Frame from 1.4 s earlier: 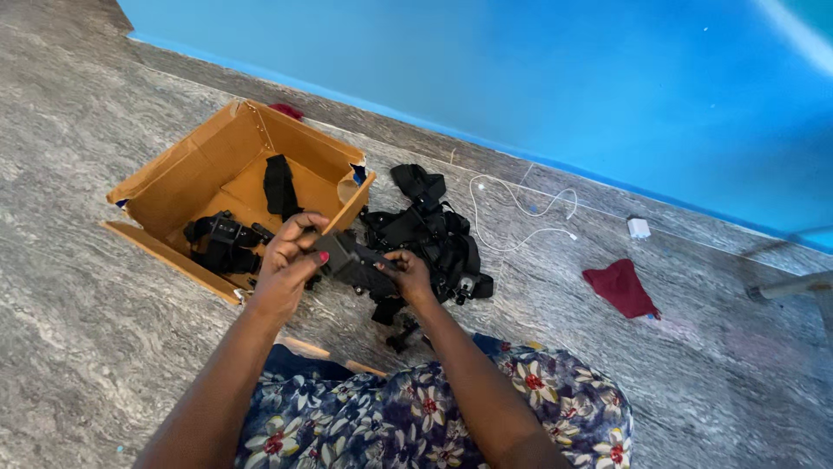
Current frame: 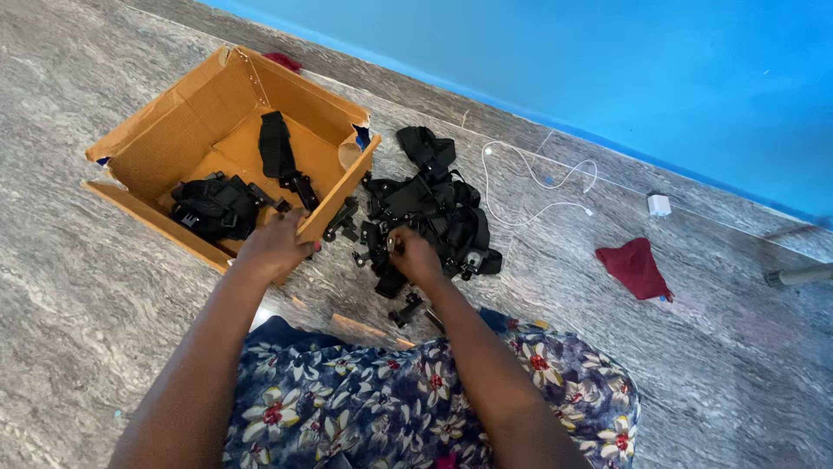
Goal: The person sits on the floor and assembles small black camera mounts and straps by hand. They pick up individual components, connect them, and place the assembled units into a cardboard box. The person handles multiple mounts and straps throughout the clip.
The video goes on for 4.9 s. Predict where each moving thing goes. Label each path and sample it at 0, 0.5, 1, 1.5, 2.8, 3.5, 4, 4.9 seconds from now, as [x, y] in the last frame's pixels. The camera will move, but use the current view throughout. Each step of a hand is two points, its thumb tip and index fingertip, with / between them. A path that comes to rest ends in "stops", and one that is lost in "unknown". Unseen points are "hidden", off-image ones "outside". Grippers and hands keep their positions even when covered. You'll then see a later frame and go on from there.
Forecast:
small black mount part: [394, 244] [369, 236] [367, 233] [308, 203] hidden hidden hidden hidden
small black mount part: hidden hidden hidden hidden [339, 219] [258, 197] hidden hidden
small black mount part: hidden hidden hidden hidden hidden [374, 225] [362, 232] [307, 197]
left hand: [319, 246]/[301, 213] [358, 247]/[355, 218] [361, 247]/[364, 220] [314, 213]/[303, 192] [334, 227]/[331, 212] [279, 194]/[261, 176] [368, 253]/[367, 219] [315, 208]/[306, 186]
right hand: [392, 256]/[391, 233] [386, 240]/[375, 228] [379, 234]/[373, 232] [389, 250]/[384, 247] [374, 260]/[374, 251] [385, 223]/[376, 213] [374, 232]/[369, 235] [399, 243]/[398, 233]

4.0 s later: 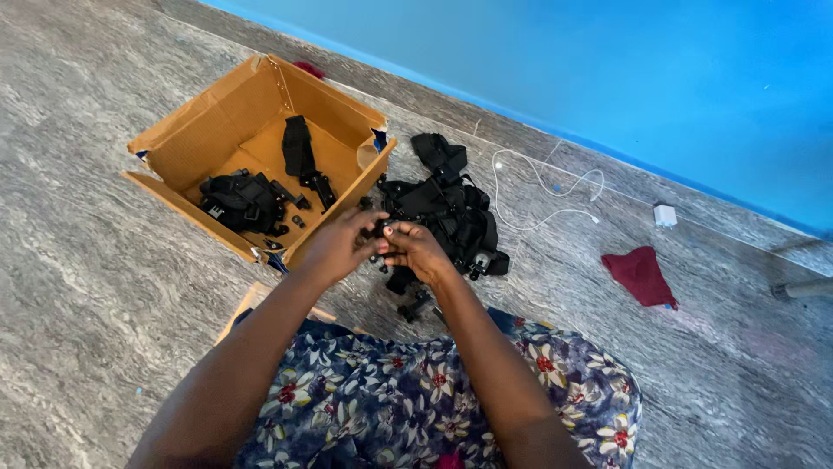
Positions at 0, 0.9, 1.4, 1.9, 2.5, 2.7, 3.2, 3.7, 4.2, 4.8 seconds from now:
black camera mount strap: hidden hidden [415, 251] [415, 251] [412, 220] [417, 215] [400, 196] [346, 212] [228, 175] [244, 199]
small black mount part: [377, 228] [328, 193] hidden hidden hidden hidden hidden hidden hidden hidden
small black mount part: hidden [409, 239] [382, 230] hidden hidden hidden hidden hidden hidden hidden
small black mount part: hidden hidden hidden hidden hidden hidden hidden hidden [412, 264] [378, 227]
left hand: [383, 247]/[383, 215] [334, 204]/[327, 183] [381, 246]/[382, 216] [349, 218]/[351, 206] [360, 225]/[362, 213] [357, 227]/[360, 213] [387, 239]/[382, 216] [317, 194]/[343, 195] [278, 182]/[232, 153] [366, 235]/[370, 210]
right hand: [388, 229]/[383, 233] [411, 243]/[410, 234] [391, 224]/[389, 236] [431, 224]/[435, 215] [410, 214]/[415, 199] [427, 203]/[431, 187] [430, 193]/[433, 168] [424, 204]/[425, 201] [424, 266]/[421, 256] [392, 232]/[390, 229]

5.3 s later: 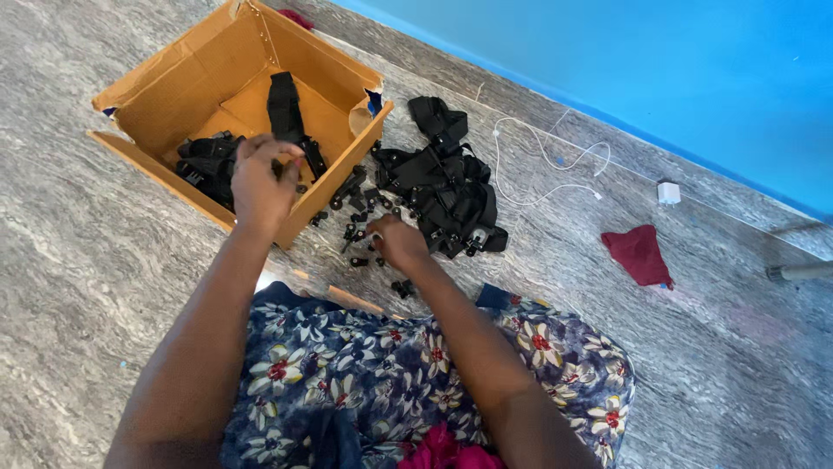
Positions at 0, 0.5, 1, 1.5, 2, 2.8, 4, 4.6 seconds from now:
small black mount part: [372, 242] [374, 206] [313, 166] hidden hidden hidden hidden hidden
small black mount part: hidden hidden hidden [367, 205] [305, 157] hidden hidden hidden
small black mount part: hidden hidden hidden hidden [355, 233] [362, 210] hidden hidden
left hand: [297, 168]/[297, 153] [363, 219]/[364, 197] [313, 175]/[313, 159] [359, 215]/[362, 193] [315, 172]/[306, 145] [360, 213]/[364, 195] [353, 210]/[353, 196] [346, 204]/[348, 188]
right hand: [376, 245]/[371, 232] [380, 211]/[378, 216] [370, 252]/[363, 235] [376, 218]/[377, 210] [368, 254]/[359, 235] [371, 214]/[371, 205] [374, 214]/[375, 220] [377, 255]/[371, 247]

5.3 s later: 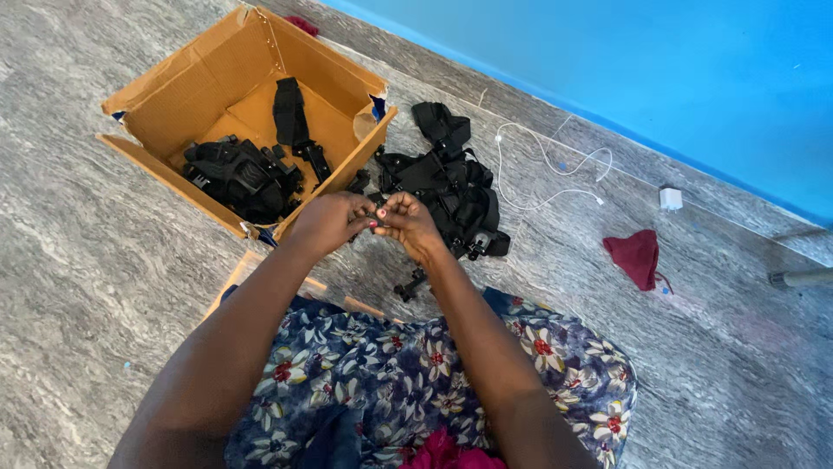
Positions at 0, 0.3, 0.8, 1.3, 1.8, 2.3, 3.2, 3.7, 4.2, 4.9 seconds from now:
open cardboard box: [250, 122] [250, 122] [250, 122] [250, 122] [250, 122] [250, 122] [251, 120] [267, 154] [230, 129] [234, 131]
small black mount part: [372, 215] [326, 172] hidden hidden hidden hidden hidden hidden hidden hidden
small black mount part: hidden hidden [399, 215] [376, 206] [313, 162] hidden hidden hidden hidden hidden
small black mount part: hidden hidden hidden hidden [377, 229] [366, 216] hidden hidden hidden hidden
small black mount with screw: hidden hidden hidden hidden hidden hidden hidden [394, 240] [398, 214] [377, 211]
left hand: [373, 226]/[370, 210] [327, 179]/[321, 162] [351, 199]/[353, 180] [366, 210]/[370, 195] [319, 172]/[316, 153] [364, 232]/[369, 209] [326, 205]/[310, 175] [324, 227]/[324, 211] [337, 210]/[337, 176] [376, 222]/[376, 200]
right hand: [382, 210]/[387, 207] [411, 201]/[410, 195] [397, 218]/[402, 213] [382, 203]/[381, 199] [390, 247]/[375, 231] [372, 221]/[371, 226] [380, 246]/[367, 233] [401, 249]/[390, 238] [398, 212]/[392, 203] [389, 217]/[387, 207]

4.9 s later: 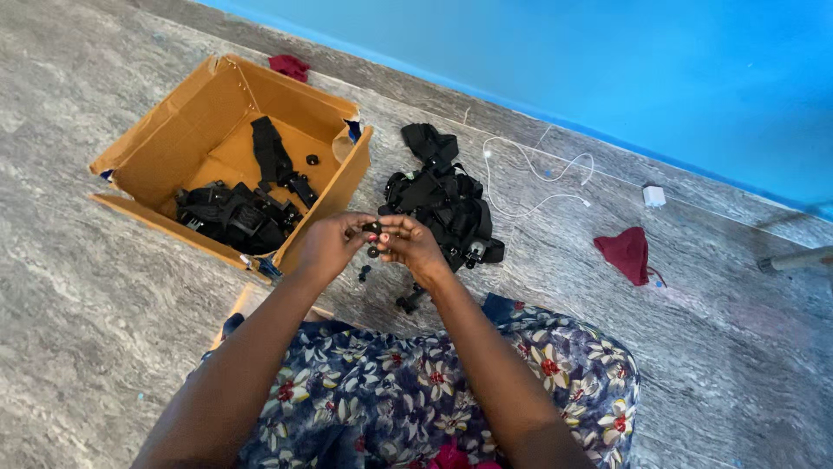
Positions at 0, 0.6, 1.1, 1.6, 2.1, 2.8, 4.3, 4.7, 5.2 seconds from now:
small black mount with screw: [372, 228] [377, 211] [378, 215] [380, 216] [383, 217] [382, 216] [384, 218] [373, 215] [377, 218]
left hand: [372, 239]/[370, 218] [372, 215]/[370, 206] [369, 218]/[368, 203] [376, 221]/[375, 209] [380, 223]/[380, 212] [376, 223]/[371, 208] [379, 226]/[380, 211] [375, 223]/[373, 203] [369, 220]/[372, 208]
right hand: [384, 233]/[381, 224] [385, 215]/[386, 209] [393, 214]/[386, 207] [389, 209]/[388, 214] [389, 207]/[387, 210] [388, 209]/[390, 213] [395, 207]/[384, 214] [384, 212]/[382, 205] [388, 215]/[386, 202]

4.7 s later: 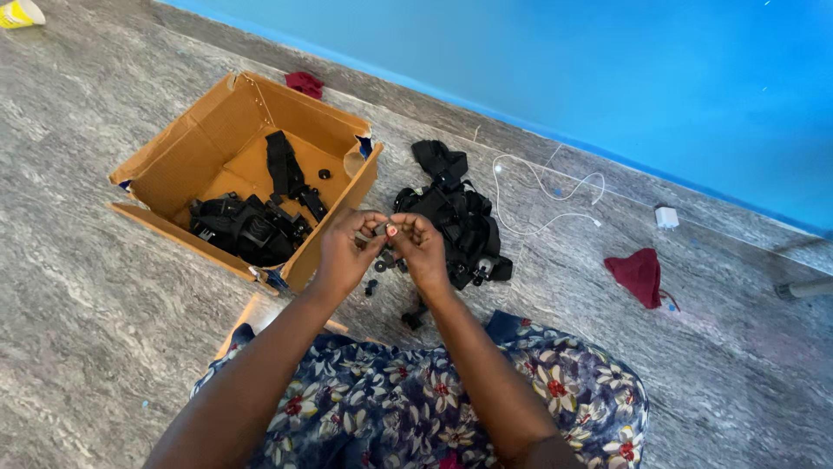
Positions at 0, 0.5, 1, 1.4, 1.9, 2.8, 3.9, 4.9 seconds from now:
small black mount with screw: [383, 229] [387, 232] [366, 221] [361, 228] [371, 225] [381, 231] stops
left hand: [385, 237]/[384, 218] [379, 234]/[382, 222] [360, 214]/[365, 208] [361, 226]/[364, 215] [374, 229]/[379, 218] [377, 235]/[382, 225] [383, 240]/[387, 222] [379, 240]/[380, 223]
right hand: [394, 227]/[393, 219] [398, 230]/[396, 217] [390, 285]/[373, 269] [400, 269]/[400, 261] [397, 250]/[402, 233] [405, 262]/[392, 249] [392, 247]/[395, 227] [393, 241]/[395, 208]

